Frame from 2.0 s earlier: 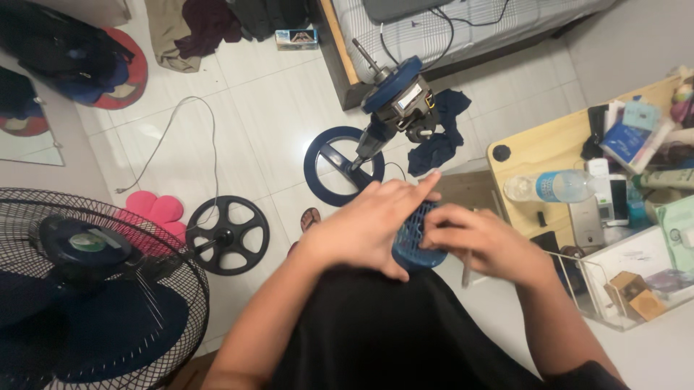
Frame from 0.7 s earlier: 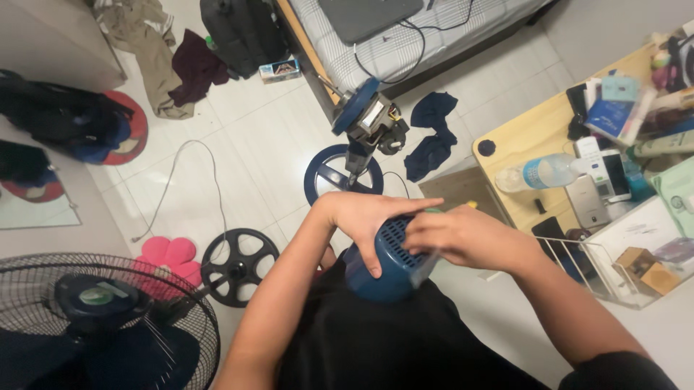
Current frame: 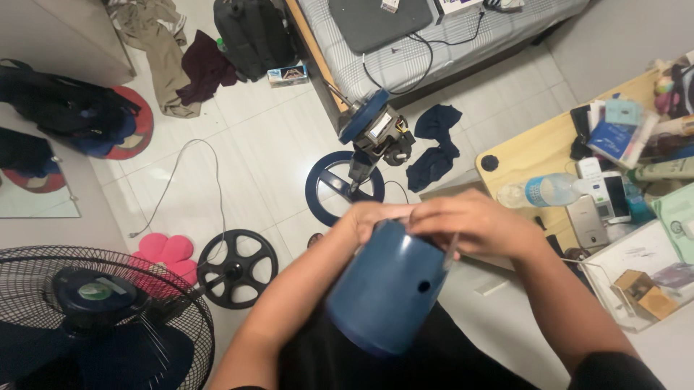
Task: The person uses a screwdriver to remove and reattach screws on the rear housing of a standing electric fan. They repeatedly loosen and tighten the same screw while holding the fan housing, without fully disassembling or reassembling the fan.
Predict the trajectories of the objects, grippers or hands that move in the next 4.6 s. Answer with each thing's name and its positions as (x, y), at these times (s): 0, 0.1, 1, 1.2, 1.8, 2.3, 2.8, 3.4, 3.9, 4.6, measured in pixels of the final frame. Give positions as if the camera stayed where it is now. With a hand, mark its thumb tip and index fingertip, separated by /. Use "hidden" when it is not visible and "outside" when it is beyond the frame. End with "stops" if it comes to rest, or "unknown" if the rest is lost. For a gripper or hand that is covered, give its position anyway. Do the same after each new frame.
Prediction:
blue vented motor housing cover: (388, 288) (390, 288) (385, 259) (390, 254) (384, 254) (385, 245) (400, 251) (404, 256) (416, 233) (462, 248)
yellow and black screwdriver: (451, 249) (461, 238) (477, 270) (505, 268) (502, 234) (506, 229) (534, 279) (553, 282) (522, 247) (441, 296)
small metal screw: hidden hidden hidden hidden (437, 236) (442, 230) (452, 242) (464, 253) (476, 240) hidden
left hand: (367, 249)/(456, 227) (378, 250)/(469, 238) (339, 231)/(402, 220) (356, 234)/(420, 241) (344, 218)/(399, 229) (349, 209)/(400, 227) (382, 233)/(407, 270) (388, 228)/(426, 258) (385, 189)/(428, 210) (441, 207)/(460, 229)
right hand: (441, 241)/(413, 230) (436, 236)/(414, 223) (457, 249)/(439, 233) (455, 236)/(448, 236) (451, 248)/(440, 229) (453, 239)/(446, 224) (468, 254)/(460, 250) (477, 258)/(476, 252) (490, 246)/(486, 237) (465, 240)/(451, 231)

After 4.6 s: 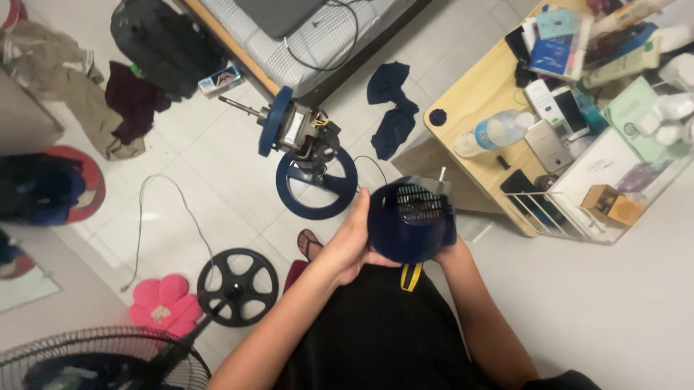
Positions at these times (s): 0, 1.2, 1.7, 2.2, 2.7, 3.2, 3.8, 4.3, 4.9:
blue vented motor housing cover: (411, 220) (445, 211) (449, 220) (440, 208) (425, 185) (416, 186) (405, 138) (410, 98) (389, 36)
yellow and black screwdriver: (413, 271) (441, 254) (440, 263) (431, 252) (427, 230) (423, 231) (407, 197) (401, 161) (387, 111)
blue standing fan without blades: (304, 146) (345, 162) (345, 158) (324, 163) (326, 169) (337, 161) (333, 167) (326, 135) (326, 135)
left hand: (361, 191)/(397, 203) (341, 185)/(370, 132) (342, 164)/(354, 131) (329, 174)/(333, 128) (330, 170)/(331, 133) (347, 162)/(350, 123) (371, 171)/(366, 76) (389, 105)/(380, 48) outside/(328, 9)
right hand: (421, 208)/(405, 203) (459, 196)/(448, 189) (459, 207)/(453, 200) (454, 199)/(446, 190) (447, 174)/(435, 165) (437, 178)/(430, 172) (425, 162)/(427, 158) (419, 126)/(421, 115) (405, 73)/(407, 63)

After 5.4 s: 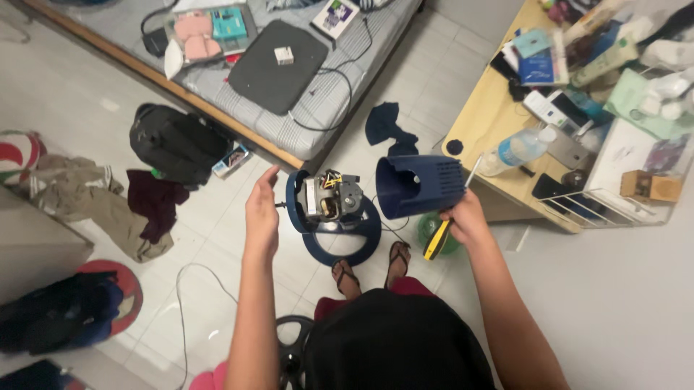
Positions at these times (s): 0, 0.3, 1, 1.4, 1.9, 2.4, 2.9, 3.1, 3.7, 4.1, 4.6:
blue vented motor housing cover: (419, 185) (432, 195) (432, 215) (438, 214) (445, 197) (444, 172) (434, 183) (431, 185) (410, 198) (421, 201) (409, 207)
yellow and black screwdriver: (442, 232) (450, 235) (500, 211) (512, 214) (499, 225) (504, 214) (513, 190) (503, 190) (506, 194) (483, 199) (458, 226)
left hand: (262, 177)/(276, 167) (275, 219)/(295, 227) (437, 241)/(426, 224) (440, 244)/(422, 218) (440, 229)/(404, 180) (435, 204)/(398, 151) (420, 206)/(427, 190) (408, 206)/(427, 199) (382, 217)/(412, 205) (400, 211)/(413, 215) (404, 239)/(364, 191)
right hand: (446, 196)/(444, 187) (460, 197)/(460, 193) (478, 207)/(476, 204) (487, 208)/(482, 189) (486, 195)/(481, 189) (495, 173)/(486, 171) (484, 176)/(483, 175) (479, 177)/(470, 175) (487, 179)/(479, 172) (463, 194)/(454, 178) (447, 208)/(434, 209)

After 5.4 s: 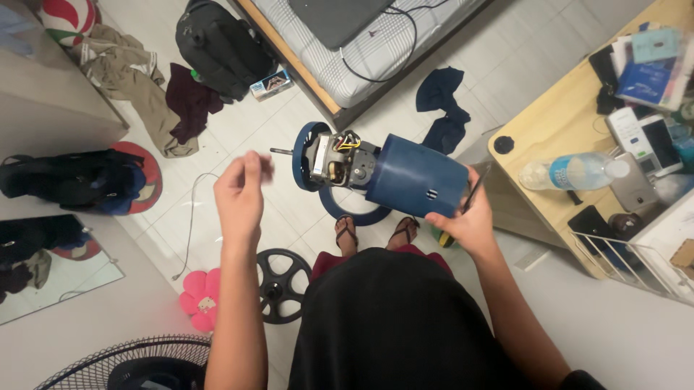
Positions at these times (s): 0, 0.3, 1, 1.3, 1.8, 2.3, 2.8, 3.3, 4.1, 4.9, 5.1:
blue vented motor housing cover: (419, 178) (388, 170) (444, 180) (447, 176) (396, 164) (413, 166) (429, 166) (373, 150) (363, 144) (370, 147) (371, 143)
yellow and black screwdriver: (464, 208) (445, 186) (460, 223) (456, 224) (440, 183) (458, 183) (473, 187) (419, 166) (412, 158) (419, 156) (423, 153)
blue standing fan without blades: (338, 163) (321, 157) (344, 158) (345, 157) (337, 153) (343, 153) (348, 150) (328, 147) (324, 148) (337, 191) (343, 190)
left hand: (254, 155)/(270, 160) (281, 147)/(294, 139) (309, 156)/(301, 134) (309, 158)/(301, 134) (312, 154)/(305, 129) (310, 152)/(309, 131) (314, 156)/(309, 137) (314, 157)/(310, 137) (312, 158)/(307, 137) (314, 160)/(311, 139) (320, 169)/(312, 139)
right hand: (427, 216)/(457, 165) (398, 215)/(437, 150) (460, 219)/(479, 167) (460, 216)/(472, 171) (400, 202)/(431, 144) (420, 203)/(451, 145) (436, 204)/(469, 148) (386, 179)/(408, 137) (379, 169)/(400, 126) (381, 167)/(411, 124) (385, 158)/(411, 125)

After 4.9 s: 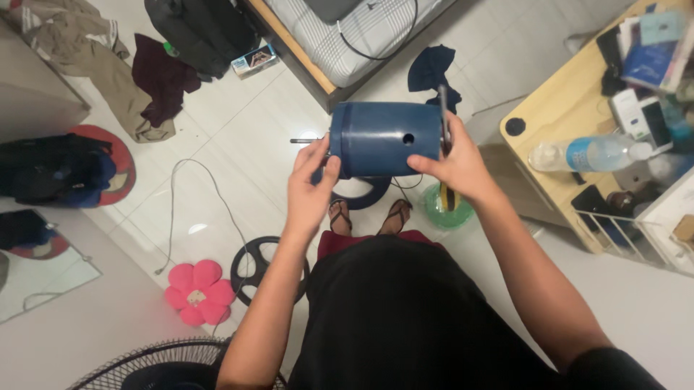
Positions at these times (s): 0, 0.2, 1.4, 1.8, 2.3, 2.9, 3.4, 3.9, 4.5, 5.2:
blue vented motor housing cover: (391, 139) (393, 135) (386, 139) (389, 136) (391, 143) (388, 158) (387, 157) (375, 152) (380, 153) (378, 146)
yellow and black screwdriver: (447, 146) (452, 143) (439, 125) (437, 118) (451, 139) (467, 144) (459, 110) (441, 101) (458, 115) (464, 110)
blue standing fan without blades: (356, 187) (364, 186) (362, 188) (368, 190) (384, 194) (392, 202) (409, 119) (391, 109) (395, 111) (324, 145)
left hand: (336, 159)/(328, 135) (343, 169)/(331, 136) (338, 167)/(329, 138) (342, 167)/(335, 140) (378, 152)/(342, 111) (389, 159)/(334, 106) (384, 156)/(344, 112) (370, 152)/(338, 111) (321, 119)/(340, 119) (295, 121)/(335, 117)
right hand: (409, 161)/(433, 111) (414, 152)/(433, 111) (402, 169)/(432, 104) (404, 171)/(428, 96) (439, 121)/(427, 116) (467, 117)/(462, 136) (438, 97)/(447, 119) (427, 87)/(434, 109) (434, 98)/(446, 122) (433, 102)/(448, 121)

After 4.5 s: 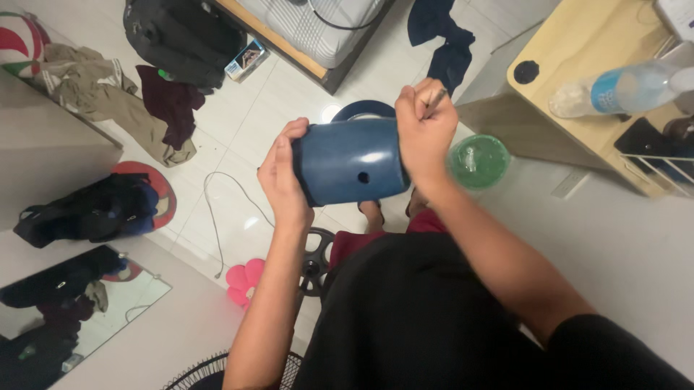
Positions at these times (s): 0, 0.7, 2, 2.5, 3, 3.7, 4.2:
blue vented motor housing cover: (352, 160) (351, 151) (351, 152) (341, 154) (350, 129) (349, 101) (345, 120)
yellow and black screwdriver: (433, 104) (441, 95) (445, 96) (427, 98) (411, 83) (424, 98) (433, 90)
blue standing fan without blades: (362, 112) (294, 161) (314, 204) (359, 201) (450, 99) (405, 71) (391, 80)
left hand: (281, 137)/(306, 130) (257, 143)/(301, 127) (259, 163)/(282, 143) (287, 172)/(278, 158) (401, 151)/(297, 139) (395, 109)/(287, 112) (394, 113)/(281, 130)
right hand: (404, 89)/(421, 114) (406, 91)/(425, 110) (410, 92)/(428, 112) (395, 89)/(412, 112) (395, 63)/(406, 90) (403, 97)/(418, 100) (414, 86)/(402, 89)

